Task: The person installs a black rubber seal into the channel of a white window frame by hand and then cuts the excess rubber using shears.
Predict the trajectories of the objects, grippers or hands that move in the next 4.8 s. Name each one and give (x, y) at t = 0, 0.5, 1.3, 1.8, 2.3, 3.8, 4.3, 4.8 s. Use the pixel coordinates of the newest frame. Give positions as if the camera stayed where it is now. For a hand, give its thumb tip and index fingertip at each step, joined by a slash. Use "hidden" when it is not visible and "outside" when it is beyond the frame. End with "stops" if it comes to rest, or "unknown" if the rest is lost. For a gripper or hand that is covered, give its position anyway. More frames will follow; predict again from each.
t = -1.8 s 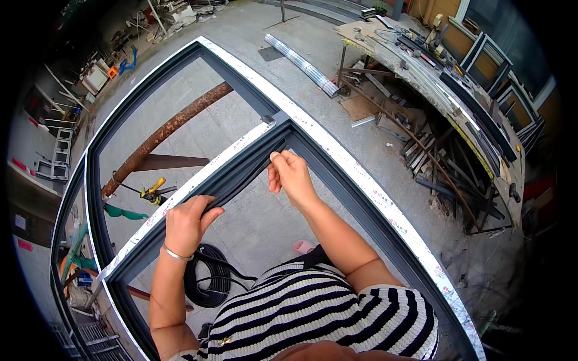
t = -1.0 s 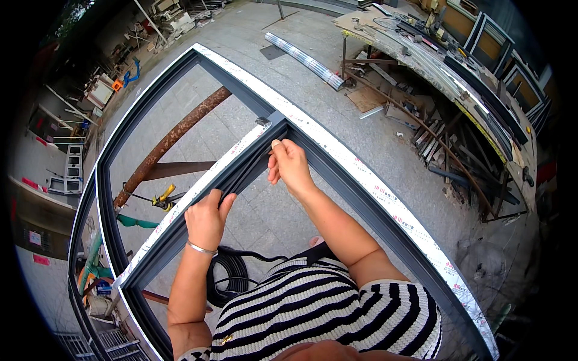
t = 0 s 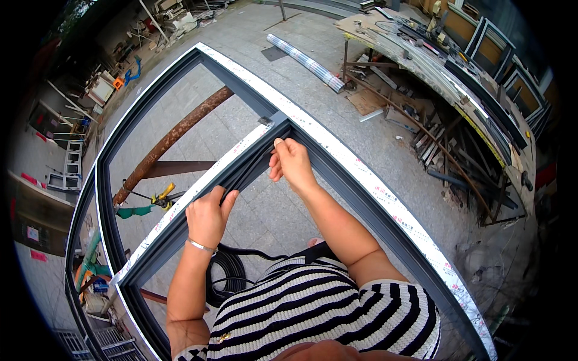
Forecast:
black rubber seal strip: (249, 170) (249, 169) (250, 171) (249, 170) (249, 171) (234, 213) (236, 214) (240, 189)
left hand: (236, 193)/(219, 205) (236, 192)/(220, 203) (233, 192)/(220, 205) (233, 195)/(221, 198) (233, 195)/(221, 204) (235, 234)/(235, 234) (236, 235)/(245, 238) (223, 219)/(218, 204)
right hand: (276, 139)/(273, 154) (277, 138)/(273, 154) (277, 140)/(275, 157) (278, 140)/(273, 155) (275, 143)/(272, 158) (231, 208)/(241, 201) (224, 197)/(232, 191) (262, 160)/(267, 166)

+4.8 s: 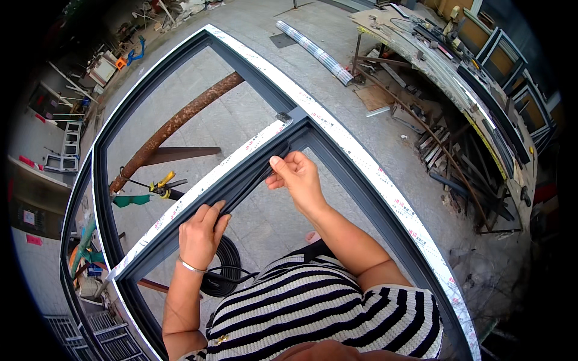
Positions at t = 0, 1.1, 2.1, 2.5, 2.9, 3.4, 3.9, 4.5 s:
black rubber seal strip: (247, 187) (257, 169) (257, 166) (265, 157) (282, 139) stops
left hand: (228, 217)/(223, 202) (238, 193)/(230, 186) (237, 191)/(232, 181) (244, 174)/(252, 137) (277, 149)/(276, 113) (275, 148)/(273, 115) stops
right hand: (273, 157)/(278, 163) (285, 139)/(284, 152) (284, 138)/(281, 147) (285, 138)/(281, 147) (283, 139)/(282, 152) (290, 147)/(284, 143) (294, 134)/(277, 127) (295, 140)/(270, 131)

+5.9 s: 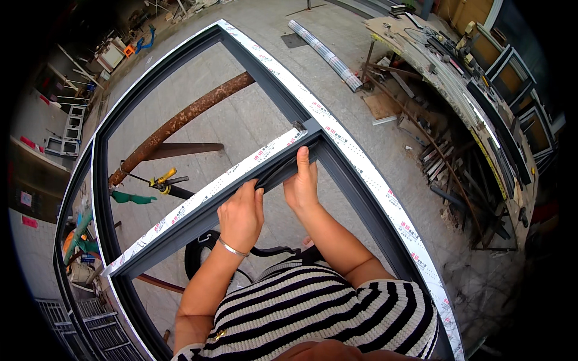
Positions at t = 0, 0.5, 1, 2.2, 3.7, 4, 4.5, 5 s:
black rubber seal strip: (276, 171) (270, 177) (271, 174) (219, 209) (220, 206) (216, 211) (220, 208) (213, 211)
left hand: (259, 191)/(255, 184) (261, 189)/(256, 184) (265, 187)/(256, 184) (188, 245)/(187, 246) (201, 232)/(189, 232) stops
right hand: (305, 148)/(292, 139) (287, 160)/(276, 148) (284, 160)/(274, 149) (274, 166)/(269, 152) (265, 181)/(251, 152) (249, 195)/(242, 156) (254, 182)/(251, 157) (238, 195)/(238, 167)

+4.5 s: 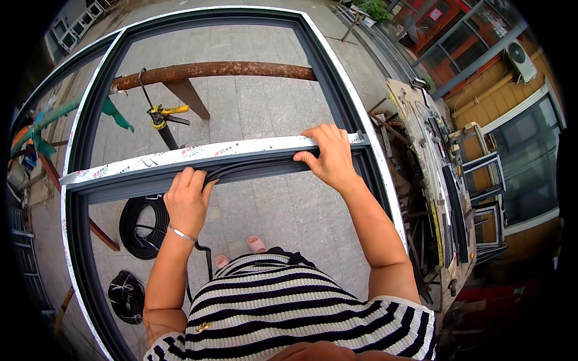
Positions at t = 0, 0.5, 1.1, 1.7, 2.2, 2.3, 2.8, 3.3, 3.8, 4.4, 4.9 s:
black rubber seal strip: (249, 164) (241, 164) (228, 168) (218, 169) (185, 194) (178, 185) (167, 176) (161, 175) (162, 172) (164, 174) (173, 168)
left hand: (212, 181)/(202, 178) (212, 181)/(203, 178) (216, 180)/(206, 179) (217, 178)/(207, 176) (169, 232)/(156, 226) (149, 217)/(139, 213) (133, 194)/(125, 188) (137, 190)/(129, 184) (141, 187)/(133, 183) (136, 191)/(130, 187) (128, 189)/(123, 187)
right hand: (294, 156)/(304, 135) (275, 161)/(290, 137) (248, 165)/(262, 138) (226, 167)/(240, 143) (228, 166)/(241, 141) (230, 166)/(242, 141) (218, 166)/(230, 143) (199, 168)/(211, 142) (216, 168)/(201, 135) (234, 167)/(221, 135) (255, 162)/(246, 132)

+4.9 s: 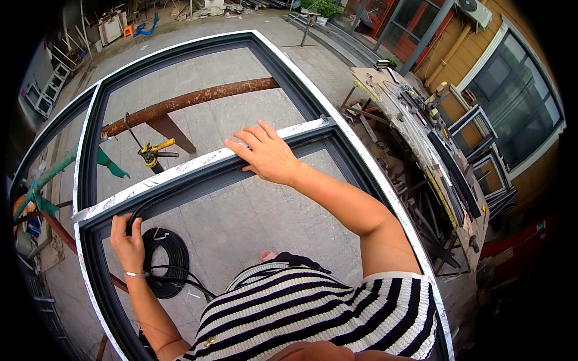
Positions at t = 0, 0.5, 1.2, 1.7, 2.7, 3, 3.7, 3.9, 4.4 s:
black rubber seal strip: (172, 190) (179, 184) (195, 190) (197, 195) (189, 194) (190, 187) (228, 175) (231, 174) (234, 173)
left hand: (136, 219)/(130, 218) (132, 220)/(127, 218) (169, 208)/(162, 205) (169, 205)/(161, 210) (197, 196)/(189, 205) (195, 188)/(185, 196) (178, 196)/(172, 206) (178, 197)/(171, 207) (181, 200)/(174, 209)
right hand: (242, 170)/(226, 144) (279, 156)/(254, 137) (328, 106)/(329, 109) (322, 112)/(326, 116) (325, 107)/(331, 107) (351, 66)/(336, 81) (297, 145)/(288, 158) stops

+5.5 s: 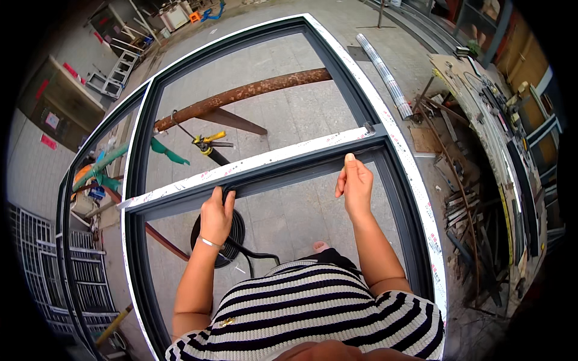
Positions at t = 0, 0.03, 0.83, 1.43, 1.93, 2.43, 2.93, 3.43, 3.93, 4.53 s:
black rubber seal strip: (262, 179) (262, 178) (200, 206) (179, 190) (179, 190) (187, 202) (191, 204) (191, 202) (183, 206) (188, 203)
left hand: (230, 193)/(222, 196) (232, 192)/(224, 192) (174, 244)/(170, 237) (138, 215)/(140, 219) (137, 215)/(137, 217) (157, 224)/(154, 221) (170, 224)/(167, 221) (170, 219)/(167, 217) (172, 215)/(169, 214) (173, 211)/(170, 214)
right hand: (334, 156)/(330, 172) (326, 162)/(326, 174) (251, 182)/(237, 156) (225, 167)/(222, 154) (227, 167)/(226, 154) (243, 191)/(240, 155) (241, 181)/(241, 161) (234, 183)/(237, 163) (200, 201)/(196, 175) (238, 192)/(219, 164)

